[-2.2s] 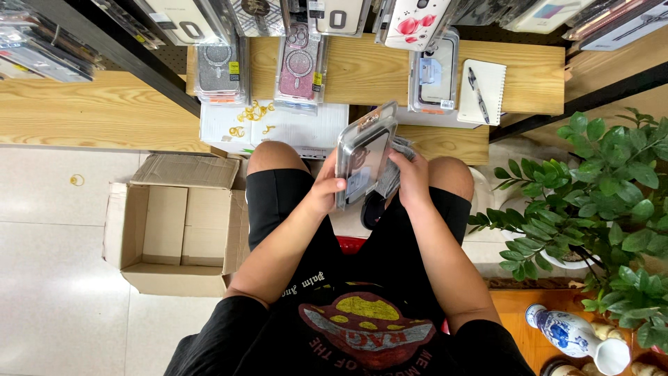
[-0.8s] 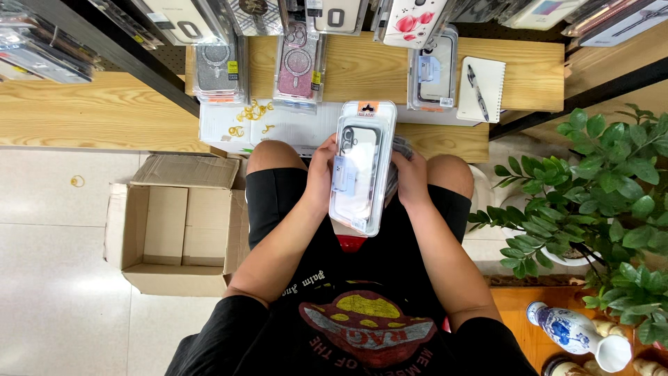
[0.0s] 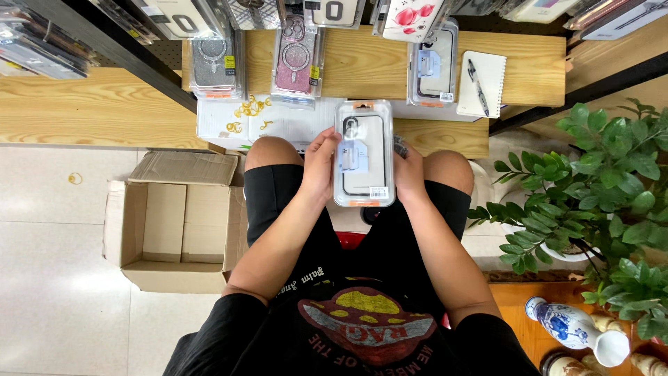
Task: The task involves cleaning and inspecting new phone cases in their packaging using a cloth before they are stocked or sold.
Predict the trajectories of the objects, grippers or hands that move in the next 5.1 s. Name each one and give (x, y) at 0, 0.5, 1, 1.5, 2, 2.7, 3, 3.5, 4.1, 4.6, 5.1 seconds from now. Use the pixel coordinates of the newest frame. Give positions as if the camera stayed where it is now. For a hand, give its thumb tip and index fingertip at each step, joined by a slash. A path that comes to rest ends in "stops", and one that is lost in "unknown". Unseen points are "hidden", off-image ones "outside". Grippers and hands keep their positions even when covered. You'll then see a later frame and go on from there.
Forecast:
clear phone case in SULADA packaging: (364, 154) (383, 125) (360, 143) (340, 159) (349, 164) (360, 149) (359, 155) (359, 166) (358, 172) (367, 172) (364, 168)
gray cleaning cloth: (400, 149) (377, 168) (390, 152) (383, 167) (388, 162) (398, 144) (404, 147) (360, 162) (345, 202) (360, 164) (345, 206)
left hand: (341, 133)/(344, 129) (351, 143)/(346, 124) (337, 126)/(330, 98) (331, 138)/(360, 123) (333, 141)/(365, 137) (347, 128)/(356, 124) (326, 137)/(366, 130) (333, 144)/(363, 149) (331, 144)/(380, 145) (338, 147)/(366, 154) (337, 148)/(375, 161)
right hand: (385, 147)/(381, 150) (375, 146)/(379, 155) (380, 153)/(379, 147) (371, 147)/(373, 144) (375, 147)/(374, 146) (387, 142)/(385, 137) (388, 144)/(389, 144) (355, 161)/(353, 156) (353, 207)/(335, 184) (368, 178)/(354, 156) (353, 216)/(332, 196)

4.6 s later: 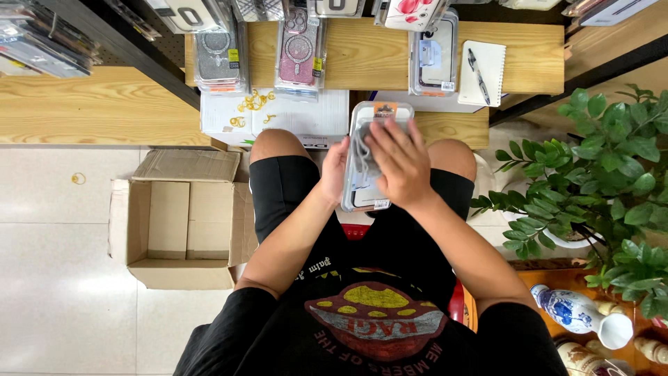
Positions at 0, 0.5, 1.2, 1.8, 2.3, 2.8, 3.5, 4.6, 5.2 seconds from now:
clear phone case in SULADA packaging: (373, 158) (371, 151) (375, 161) (367, 151) (374, 162) (376, 158) (366, 153) (361, 141) (350, 140)
gray cleaning cloth: (367, 146) (352, 189) (376, 139) (349, 206) (383, 137) (368, 152) (355, 196) (373, 167) (363, 173)
left hand: (344, 133)/(371, 139) (343, 132)/(381, 144) (350, 129)/(394, 141) (344, 133)/(385, 131) (351, 143)/(392, 145) (350, 140)/(388, 145) (333, 128)/(385, 129) (347, 160)/(355, 115) (343, 148)/(342, 108)
right hand: (376, 160)/(362, 138) (360, 198)/(340, 179) (391, 145)/(369, 125) (361, 213)/(339, 200) (397, 145)/(383, 124) (363, 162)/(350, 147) (362, 203)/(339, 191) (366, 159)/(373, 166) (356, 163)/(363, 170)

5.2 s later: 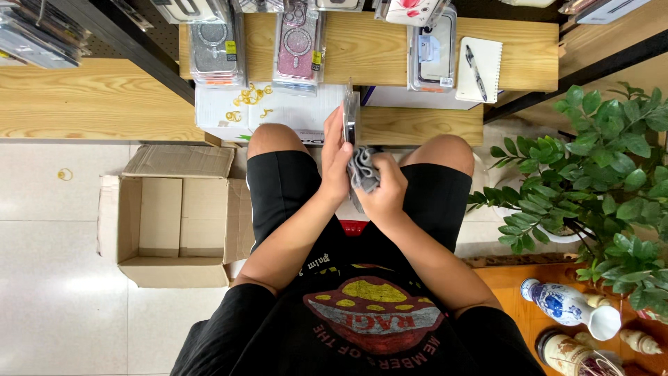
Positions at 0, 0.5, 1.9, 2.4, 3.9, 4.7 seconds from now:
clear phone case in SULADA packaging: (351, 136) (341, 133) (375, 162) (375, 164) (342, 129) (372, 164)
gray cleaning cloth: (363, 169) (360, 204) (393, 147) (412, 134) (393, 177) (372, 136)
left hand: (344, 144)/(342, 104) (333, 129)/(332, 95) (366, 167)/(383, 156) (367, 169)/(377, 152) (312, 116)/(334, 100) (336, 131)/(375, 132)
right hand: (356, 159)/(364, 167) (361, 194)/(362, 198) (393, 149)/(386, 139) (414, 128)/(408, 128) (389, 172)/(394, 184) (358, 151)/(351, 133)

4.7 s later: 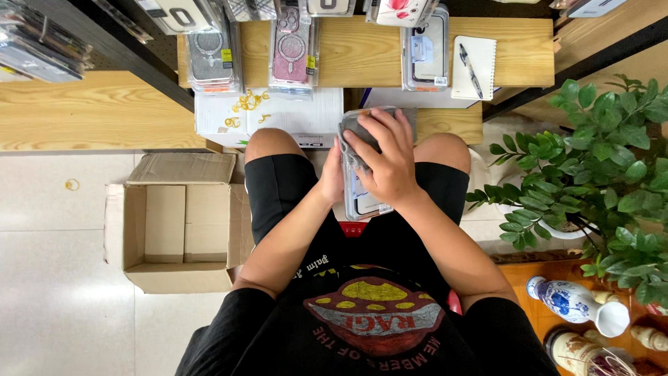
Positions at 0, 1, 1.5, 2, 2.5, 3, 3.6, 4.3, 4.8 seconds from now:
clear phone case in SULADA packaging: (368, 164) (337, 140) (333, 142) (333, 144) (328, 135) (339, 134) (330, 133) (350, 132) (369, 149)
gray cleaning cloth: (365, 136) (415, 171) (376, 177) (377, 184) (353, 191) (349, 180) (379, 186) (398, 177) (409, 134)
left hand: (332, 133)/(371, 132) (291, 119)/(339, 109) (289, 121)/(333, 115) (289, 122)/(328, 114) (298, 136)/(326, 114) (316, 137)/(351, 122) (282, 116)/(338, 96) (307, 120)/(347, 109) (337, 129)/(365, 127)
right hand: (352, 151)/(345, 134) (408, 172)/(411, 166) (370, 179)/(367, 172) (369, 184)/(369, 176) (353, 190)/(350, 182) (350, 176)/(345, 169) (385, 180)/(374, 176) (394, 160)/(398, 160) (405, 126)/(407, 127)

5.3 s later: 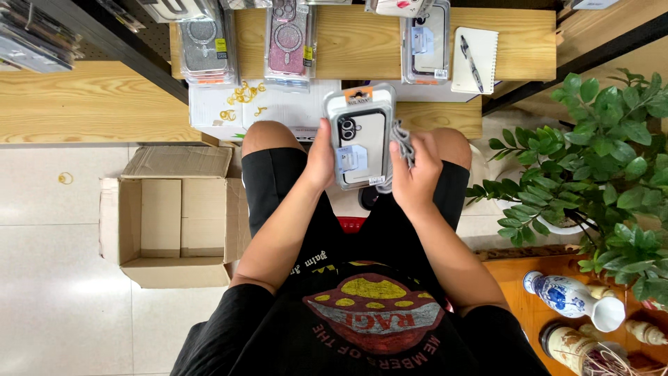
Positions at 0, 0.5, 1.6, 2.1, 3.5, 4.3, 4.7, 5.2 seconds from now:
clear phone case in SULADA packaging: (361, 138) (352, 133) (362, 147) (341, 129) (348, 156) (363, 158) (367, 159) (357, 153)
gray cleaning cloth: (400, 149) (392, 157) (366, 129) (358, 180) (408, 187) (371, 120) (367, 161) (353, 202)
left hand: (328, 117)/(354, 114) (315, 114)/(346, 110) (333, 116)/(361, 114) (314, 102)/(325, 89) (298, 138)/(378, 119) (332, 136)/(377, 144) (329, 130)/(367, 136) (312, 127)/(369, 128)
right hand: (393, 138)/(397, 142) (387, 148)/(390, 150) (348, 161)/(338, 141) (356, 203)/(344, 190) (434, 167)/(430, 159) (351, 137)/(336, 117) (349, 177)/(328, 161) (339, 221)/(320, 215)

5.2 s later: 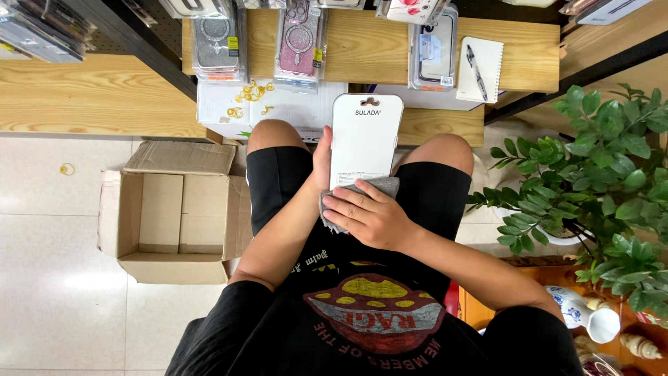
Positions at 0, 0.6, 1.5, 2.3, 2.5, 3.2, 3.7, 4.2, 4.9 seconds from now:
clear phone case in SULADA packaging: (362, 155) (368, 159) (363, 154) (361, 150) (360, 147) (366, 154) (359, 149) (345, 139) (352, 139)
gray cleaning cloth: (357, 202) (372, 127) (370, 118) (361, 164) (355, 193) (379, 108) (363, 159) (358, 200) (382, 205)
left hand: (320, 127)/(375, 130) (330, 121)/(378, 123) (297, 134)/(339, 142) (323, 120)/(370, 136) (323, 123)/(370, 130) (335, 116)/(379, 117) (319, 123)/(368, 126) (307, 114)/(360, 110) (307, 120)/(367, 106)
right hand: (342, 220)/(324, 213) (369, 138)/(346, 123) (380, 124)/(355, 110) (352, 171)/(328, 160) (348, 199)/(323, 192) (381, 120)/(371, 102) (349, 175)/(327, 165) (359, 212)/(335, 203) (389, 187)/(383, 179)

